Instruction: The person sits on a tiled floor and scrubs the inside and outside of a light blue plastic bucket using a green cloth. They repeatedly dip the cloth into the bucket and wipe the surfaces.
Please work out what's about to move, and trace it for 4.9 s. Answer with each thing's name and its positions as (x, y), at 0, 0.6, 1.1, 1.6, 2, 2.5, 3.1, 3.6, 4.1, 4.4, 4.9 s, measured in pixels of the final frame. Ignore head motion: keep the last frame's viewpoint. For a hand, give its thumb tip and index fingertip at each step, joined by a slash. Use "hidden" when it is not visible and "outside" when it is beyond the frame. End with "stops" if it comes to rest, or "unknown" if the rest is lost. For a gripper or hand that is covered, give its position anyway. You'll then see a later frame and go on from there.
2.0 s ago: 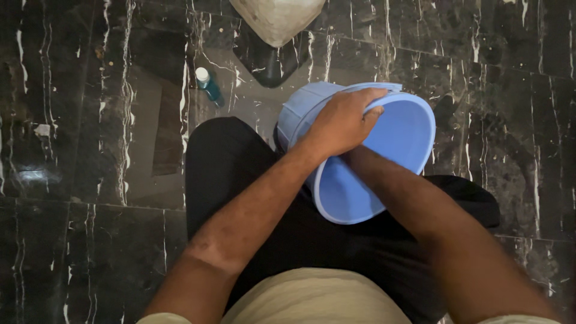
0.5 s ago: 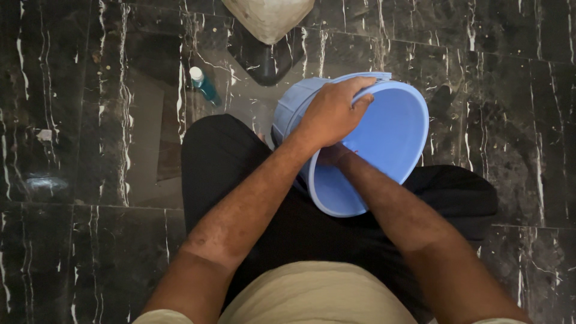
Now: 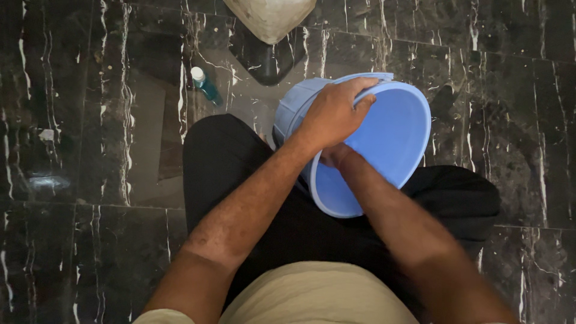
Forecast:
green cloth: hidden hidden (376, 105) (322, 158) (328, 160) (325, 152) (387, 103) (323, 181) (321, 161) (332, 157) hidden
left hand: (374, 97)/(375, 80) (370, 94)/(372, 79) (366, 93)/(370, 78) (360, 89)/(368, 79) (361, 88)/(367, 77) (357, 86)/(367, 79) (362, 87)/(371, 81) (363, 91)/(370, 81) (359, 91)/(365, 80) (363, 93)/(369, 80) (365, 91)/(371, 78)
right hand: (308, 128)/(299, 131) (331, 109)/(319, 107) (381, 99)/(361, 93) (324, 145)/(311, 148) (334, 152)/(322, 144) (332, 134)/(319, 137) (395, 93)/(379, 86) (325, 182)/(328, 183) (321, 151)/(316, 156) (329, 163)/(332, 155) (311, 136)/(300, 134)

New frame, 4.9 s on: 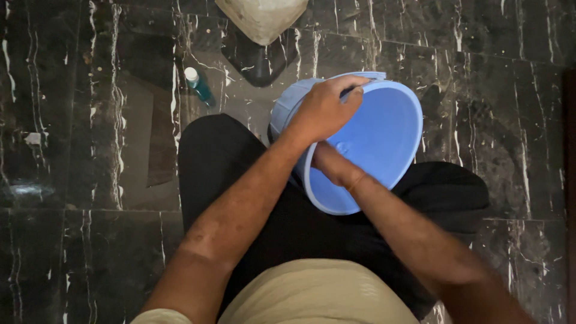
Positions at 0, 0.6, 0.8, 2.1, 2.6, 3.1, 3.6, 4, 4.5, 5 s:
green cloth: hidden hidden hidden (335, 164) (371, 139) (330, 187) (393, 106) (340, 167) (378, 114) (413, 121)
right hand: (306, 138)/(294, 135) (304, 162)/(299, 150) (296, 146)/(294, 137) (332, 180)/(343, 173) (374, 158)/(378, 157) (322, 190)/(316, 183) (384, 134)/(376, 118) (345, 187)/(337, 179) (395, 106)/(376, 98) (458, 114)/(429, 104)

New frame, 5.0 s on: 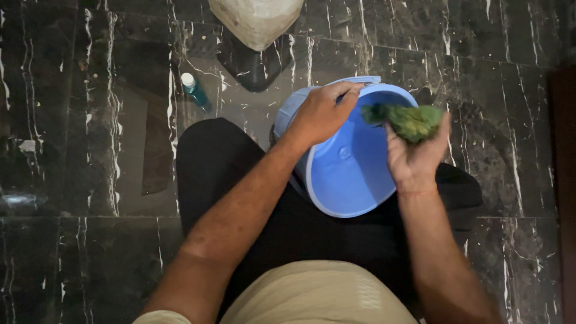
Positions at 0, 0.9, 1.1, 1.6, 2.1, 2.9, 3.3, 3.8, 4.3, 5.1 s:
green cloth: (407, 121) (353, 135) hidden hidden hidden (356, 127) (319, 185) (387, 126) (384, 128) (380, 131)
right hand: (450, 114)/(421, 105) (359, 149)/(360, 134) (339, 144)/(341, 131) (297, 133)/(291, 123) (326, 120)/(326, 105) (355, 143)/(357, 135) (316, 182)/(310, 174) (405, 150)/(400, 137) (370, 133)/(366, 123) (406, 153)/(390, 136)

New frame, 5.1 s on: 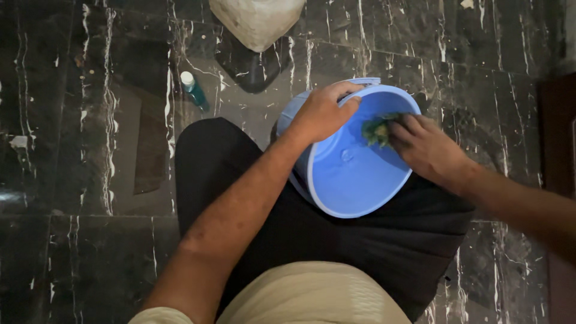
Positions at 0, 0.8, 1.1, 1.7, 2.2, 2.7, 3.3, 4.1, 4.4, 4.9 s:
light blue plastic bucket: (351, 145) (357, 138) (362, 142) (369, 145) (371, 143) (360, 144) (353, 144) stops
green cloth: (381, 131) (339, 149) (327, 154) (350, 169) (328, 159) (353, 174) (359, 107) (350, 117) (336, 146) (425, 125)
left hand: (358, 99)/(361, 87) (363, 95)/(366, 85) (363, 97)/(366, 86) (352, 100)/(354, 86) (356, 97)/(356, 85) (355, 95)/(356, 83) (343, 81)/(354, 84) (339, 78)/(354, 88) (341, 81)/(356, 88) (353, 98)/(355, 91)
right hand: (406, 152)/(390, 136) (335, 107)/(326, 100) (330, 160)/(325, 151) (362, 179)/(367, 177) (329, 143)/(317, 139) (354, 191)/(360, 185) (375, 92)/(353, 88) (367, 105)/(344, 104) (346, 126)/(327, 130) (445, 119)/(427, 108)

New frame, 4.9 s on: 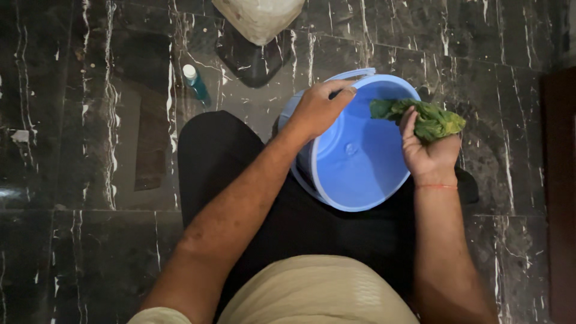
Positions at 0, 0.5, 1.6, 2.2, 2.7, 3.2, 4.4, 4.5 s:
green cloth: (423, 120) (366, 93) (339, 191) (385, 108) (373, 139) (324, 161) (325, 160) (336, 136)
left hand: (352, 93)/(354, 85) (347, 79)/(348, 89) (344, 75)/(353, 86) (355, 84)/(355, 82) (351, 88)/(353, 83) (347, 87)/(352, 83) (353, 93)/(353, 86) (353, 95)/(354, 88)
right hand: (442, 114)/(425, 103) (389, 80)/(359, 80) (337, 190)/(341, 185) (404, 128)/(394, 114) (390, 157)/(385, 150) (320, 141)/(315, 130) (327, 161)/(328, 155) (342, 139)/(342, 129)

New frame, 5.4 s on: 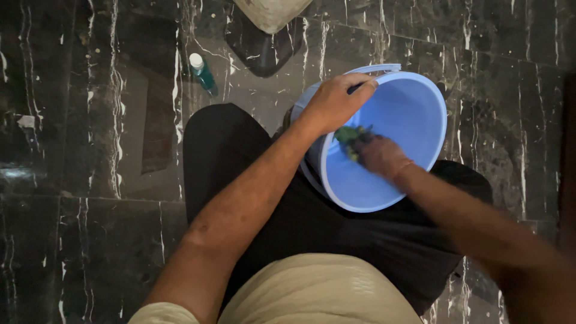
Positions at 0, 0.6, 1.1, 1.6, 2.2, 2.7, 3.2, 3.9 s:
light blue plastic bucket: (371, 139) (372, 140) (371, 141) (377, 133) (378, 123) (378, 111) (375, 97) (368, 118)
green cloth: (351, 141) (345, 130) (328, 147) (346, 169) (359, 151) (436, 141) (433, 108) (428, 101)
left hand: (372, 85)/(373, 78) (369, 88)/(371, 82) (369, 88)/(370, 81) (354, 82)/(354, 77) (341, 71)/(337, 49) (387, 192)/(381, 171) (376, 146)/(372, 141) (342, 129)/(339, 115)
right hand: (359, 156)/(357, 149) (351, 118)/(348, 108) (333, 154)/(335, 151) (359, 174)/(357, 165) (373, 175)/(367, 164) (418, 164)/(432, 146) (436, 112)/(432, 101) (403, 115)/(419, 100)

